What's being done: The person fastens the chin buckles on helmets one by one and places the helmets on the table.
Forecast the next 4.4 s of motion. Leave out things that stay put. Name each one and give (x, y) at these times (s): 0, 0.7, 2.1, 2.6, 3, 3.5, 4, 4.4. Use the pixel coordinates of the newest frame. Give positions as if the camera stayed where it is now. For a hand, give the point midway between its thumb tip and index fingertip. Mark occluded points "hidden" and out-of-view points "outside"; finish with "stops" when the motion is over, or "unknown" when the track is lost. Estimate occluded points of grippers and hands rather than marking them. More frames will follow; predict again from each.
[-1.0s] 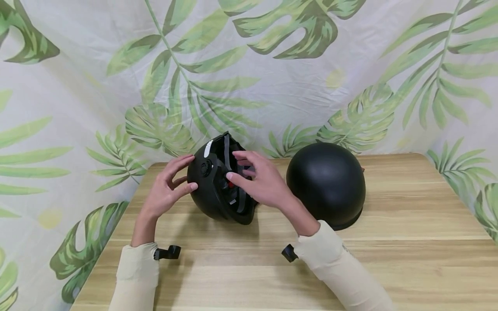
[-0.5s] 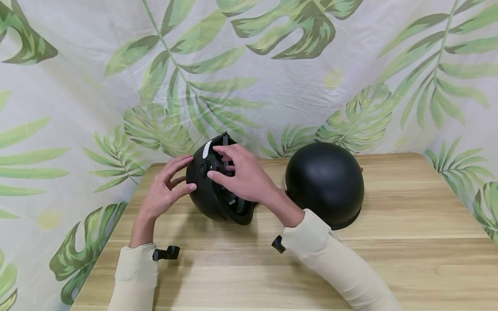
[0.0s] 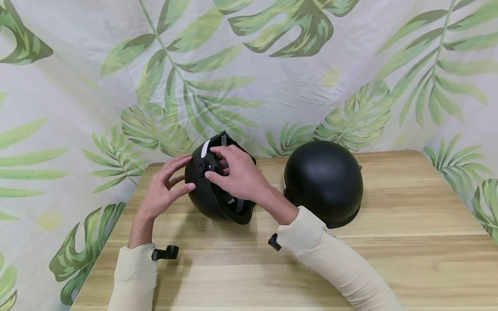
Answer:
left hand: (185, 171) (187, 172) (191, 166) stops
right hand: (201, 161) (201, 164) (240, 153) (239, 157) (244, 156) (249, 157) (249, 158) (250, 161)

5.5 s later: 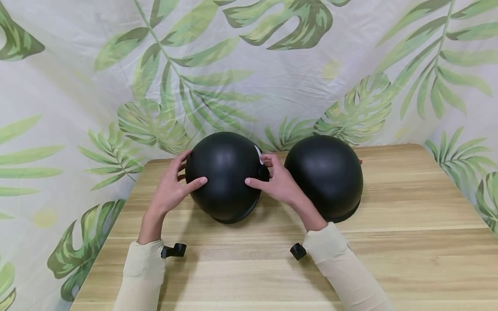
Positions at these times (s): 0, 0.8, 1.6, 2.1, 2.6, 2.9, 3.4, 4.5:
black helmet: (225, 177) (230, 183) stops
left hand: (191, 164) (199, 168) (201, 171) (199, 171) (199, 168) (206, 161) (243, 152) (282, 154)
right hand: (245, 167) (245, 169) (247, 170) (246, 171) (245, 168) (260, 164) (314, 152) (343, 158)

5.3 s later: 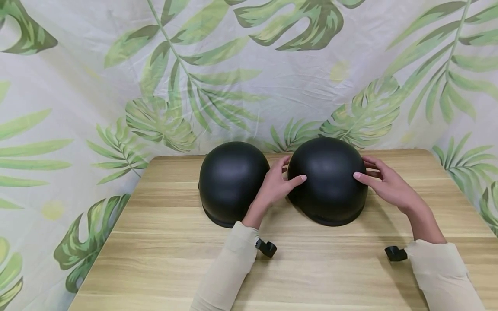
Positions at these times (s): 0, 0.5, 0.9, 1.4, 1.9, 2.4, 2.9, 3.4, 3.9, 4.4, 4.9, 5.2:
black helmet: (328, 181) (328, 181) (328, 181) (328, 181) (328, 180) (328, 178) (327, 177) (324, 174) (323, 172) (323, 169) stops
left hand: (287, 165) (288, 166) (288, 167) (288, 166) (291, 162) (291, 161) (291, 159) (288, 157) (288, 155) (286, 149) (288, 147) (290, 146)

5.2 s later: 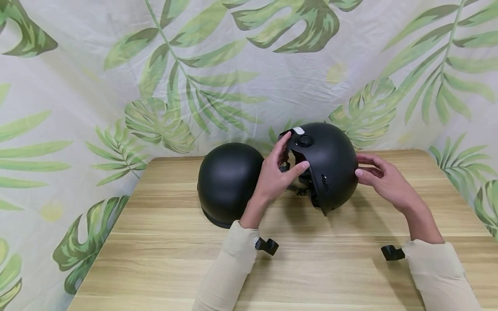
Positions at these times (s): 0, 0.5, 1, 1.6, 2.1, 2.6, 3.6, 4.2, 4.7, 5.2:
black helmet: (322, 168) (325, 168) (331, 171) (333, 172) (345, 181) (349, 178) (341, 172) stops
left hand: (288, 147) (290, 150) (294, 151) (305, 156) (303, 157) (296, 160) (289, 160) (292, 164) (282, 159) (270, 151)
right hand: (343, 163) (347, 163) (352, 159) (352, 160) (350, 160) (364, 157) (371, 162) (371, 165) (374, 162) (347, 154)

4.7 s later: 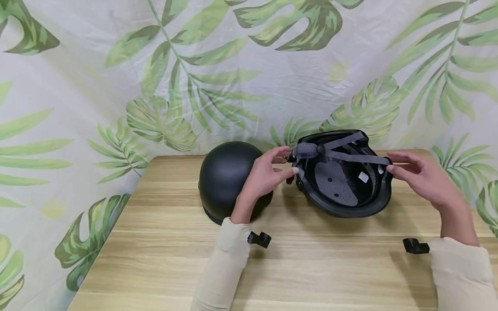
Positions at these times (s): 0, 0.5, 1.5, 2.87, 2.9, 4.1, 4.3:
left hand: (284, 158) (271, 149) (270, 148) (283, 165) (283, 164) (281, 142) (283, 139)
right hand: (376, 162) (350, 153) (291, 155) (337, 136) (337, 136) (329, 147) (327, 142)

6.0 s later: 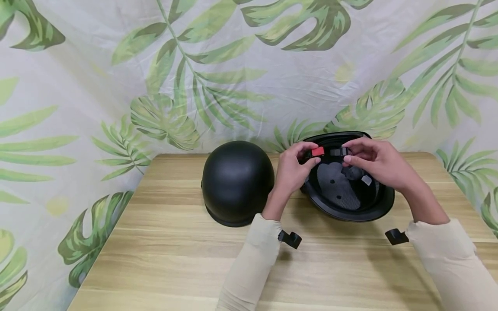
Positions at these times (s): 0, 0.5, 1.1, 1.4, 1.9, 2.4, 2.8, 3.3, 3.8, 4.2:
left hand: (308, 152) (313, 153) (318, 160) (318, 162) (318, 162) (318, 163) (320, 164) (317, 168) stops
right hand: (333, 153) (335, 158) (334, 159) (333, 159) (327, 159) (327, 160) (328, 163) (326, 168) (325, 170) (324, 171)

